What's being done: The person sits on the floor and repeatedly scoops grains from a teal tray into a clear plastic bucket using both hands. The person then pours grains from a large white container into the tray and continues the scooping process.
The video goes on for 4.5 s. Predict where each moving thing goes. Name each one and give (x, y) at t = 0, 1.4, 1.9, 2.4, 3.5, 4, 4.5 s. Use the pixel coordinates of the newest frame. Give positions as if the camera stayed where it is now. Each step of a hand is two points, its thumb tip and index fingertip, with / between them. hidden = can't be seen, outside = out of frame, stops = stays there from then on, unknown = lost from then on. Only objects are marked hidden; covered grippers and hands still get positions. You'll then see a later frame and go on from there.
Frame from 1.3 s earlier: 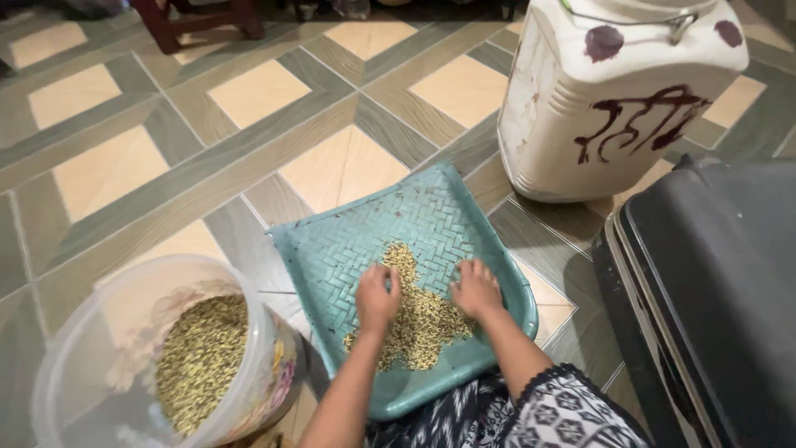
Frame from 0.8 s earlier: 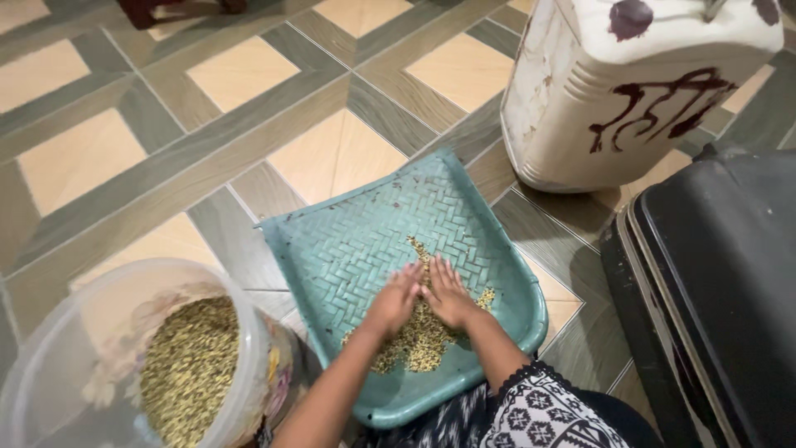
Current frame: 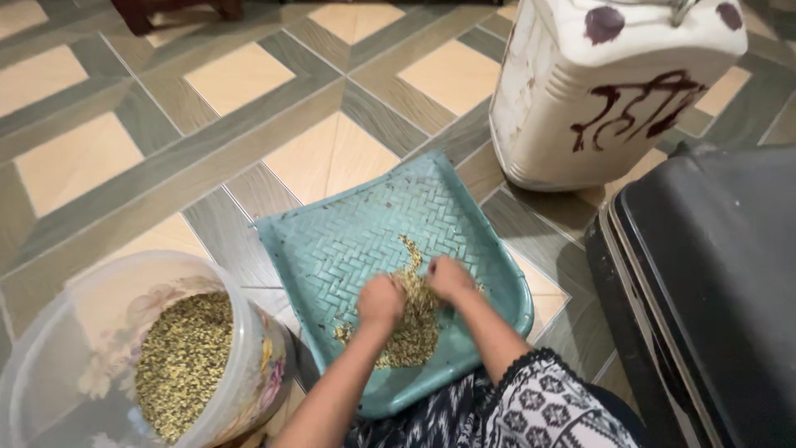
left hand: (394, 280)/(388, 290) (389, 275)/(389, 287) (383, 273)/(385, 295) (229, 251)/(228, 280) (144, 301)/(201, 292) (97, 309)/(173, 294) (134, 348)/(135, 324)
right hand: (433, 275)/(431, 276) (406, 277)/(414, 286) (416, 272)/(424, 285) (267, 245)/(288, 267) (170, 281)/(139, 313) (112, 304)/(109, 312) (254, 260)/(247, 259)

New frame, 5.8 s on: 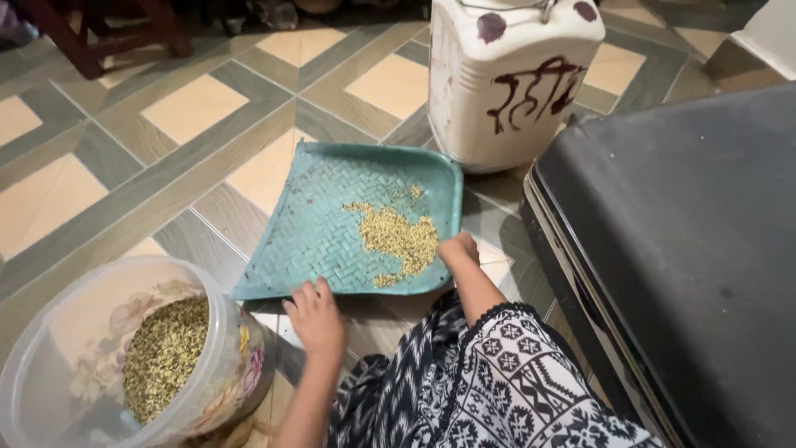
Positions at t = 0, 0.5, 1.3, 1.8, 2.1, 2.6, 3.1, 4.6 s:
teal plastic winnowing tray: (358, 221) (346, 213) (278, 175) outside outside outside outside outside
left hand: (342, 315)/(321, 289) (338, 280)/(341, 271) (232, 219)/(210, 195) outside outside outside outside outside
right hand: (443, 251)/(453, 247) (420, 232)/(425, 239) (403, 203)/(397, 204) (208, 273)/(207, 275) (133, 279)/(130, 280) (127, 277)/(111, 247) (104, 259)/(96, 227) (94, 267)/(97, 233)

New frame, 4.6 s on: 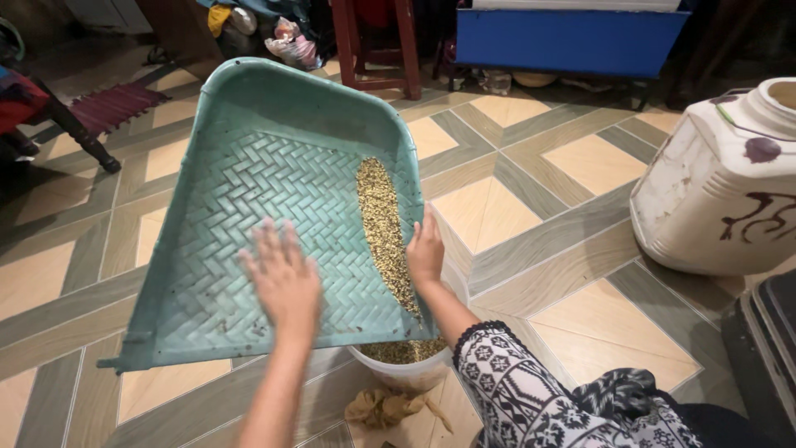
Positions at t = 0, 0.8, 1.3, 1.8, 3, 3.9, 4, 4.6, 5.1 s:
teal plastic winnowing tray: (286, 224) (279, 218) (276, 226) (279, 222) (290, 221) (292, 223) (292, 220) (298, 231) (361, 196)
left hand: (312, 255)/(282, 217) (392, 178)/(380, 155) (399, 237)/(396, 221) (400, 299)/(399, 295) (406, 301)/(406, 275) (381, 307)/(375, 271) (301, 276)/(278, 239) (169, 276)/(152, 279) (223, 246)/(204, 242)
right hand: (418, 223)/(429, 202) (420, 229)/(428, 206) (417, 226)/(423, 206) (416, 227)/(422, 204) (420, 228)/(425, 207) (418, 226)/(424, 205) (419, 226)/(426, 205) (421, 219)/(424, 196) (494, 197)/(503, 191)

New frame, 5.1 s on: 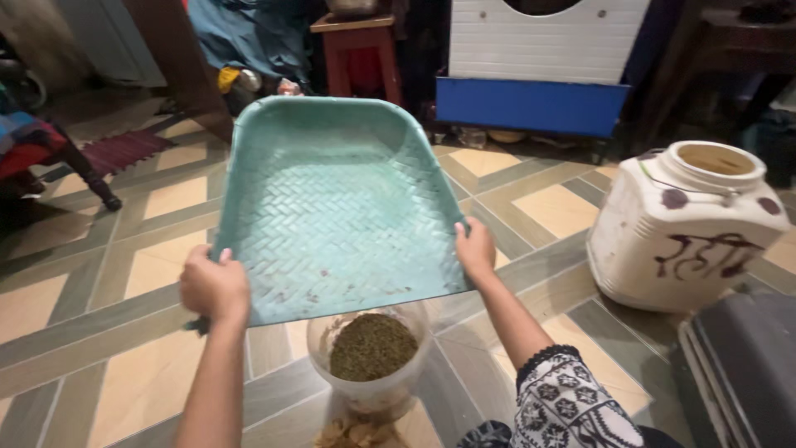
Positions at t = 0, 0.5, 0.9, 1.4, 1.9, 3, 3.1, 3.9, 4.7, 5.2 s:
teal plastic winnowing tray: (342, 212) (516, 271) (548, 299) (549, 307) (514, 349) stops
large white container with maroon markings: (682, 230) (682, 230) (682, 230) (682, 230) (727, 203) (686, 206) (658, 225) (620, 239) (663, 234) (687, 242)
left hand: (226, 255)/(211, 251) (428, 290)/(421, 279) (482, 327)/(464, 292) (498, 342)/(480, 315) (707, 190)/(732, 154) (682, 251)/(689, 228) (660, 274)/(670, 254) (638, 192)/(621, 216) (669, 225)/(661, 220) (663, 216)/(655, 206)
right hand: (458, 224)/(466, 220) (611, 293)/(617, 291) (630, 318)/(641, 315) (625, 326)/(635, 316) (628, 305)/(655, 290) (721, 273)/(743, 268) (716, 278)/(730, 270) (635, 322)/(610, 332) (693, 304)/(645, 281) (756, 273)/(704, 253)

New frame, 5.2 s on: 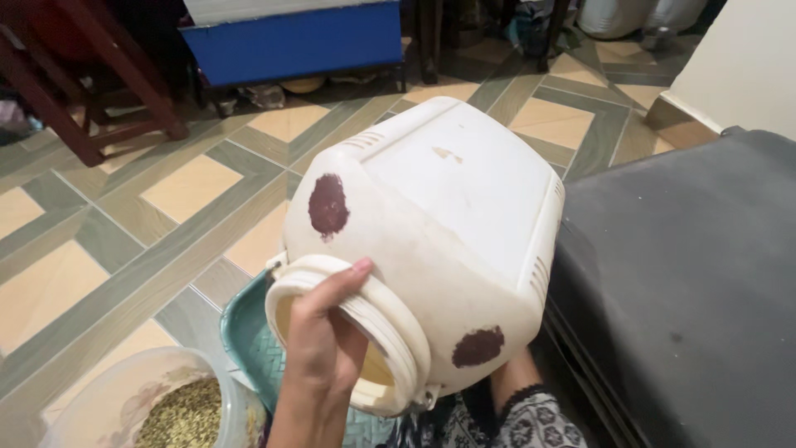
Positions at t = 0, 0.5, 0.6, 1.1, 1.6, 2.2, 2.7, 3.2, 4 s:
large white container with maroon markings: (423, 249) (411, 309) (409, 288) (443, 283) (421, 282) (388, 283) (389, 282) (373, 266) (348, 259)
left hand: (359, 261)/(356, 237) (335, 294)/(337, 271) (292, 280)/(303, 264) (315, 271)/(330, 281) (312, 279)/(328, 285) (291, 296)/(307, 293) (293, 302)/(309, 295) (286, 301)/(299, 290) (286, 294)/(301, 285)
right hand: (501, 245)/(458, 230) (505, 206)/(493, 229) (506, 191)/(497, 204) (526, 221)/(543, 236) (477, 226)/(518, 233) (416, 221)/(465, 211) (407, 219)/(453, 208) (341, 224)/(383, 196) (262, 237)/(297, 194)

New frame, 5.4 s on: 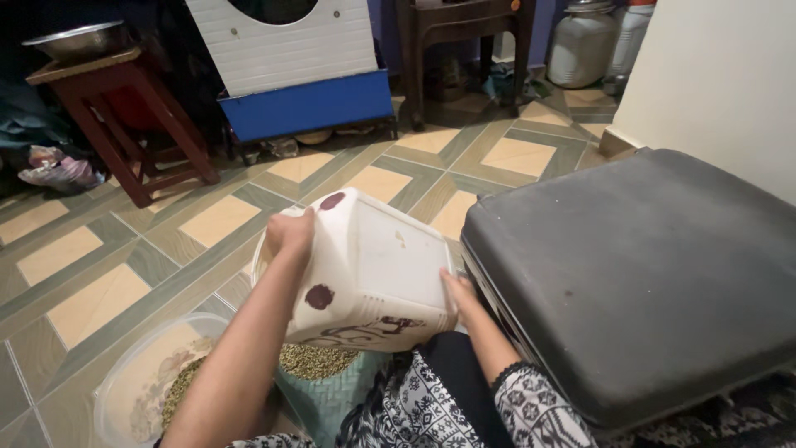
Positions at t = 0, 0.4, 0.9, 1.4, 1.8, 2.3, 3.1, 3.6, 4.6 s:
large white container with maroon markings: (361, 274) (386, 242) (386, 172) (402, 187) (395, 188) (417, 183) stops
left hand: (312, 211)/(290, 226) (385, 172)/(364, 184) (431, 160)/(410, 168) (426, 174)/(412, 171) (383, 204)/(383, 157) (406, 249)/(410, 210) (341, 337)/(339, 332) (313, 352)/(305, 340) (294, 306)/(304, 291)
right hand: (440, 267)/(438, 273) (428, 256)/(452, 267) (421, 228)/(431, 227) (413, 229)/(424, 225) (377, 260)/(388, 248) (365, 315)/(367, 303) (352, 335)/(354, 332) (356, 324)/(358, 322) (338, 297)/(327, 300)

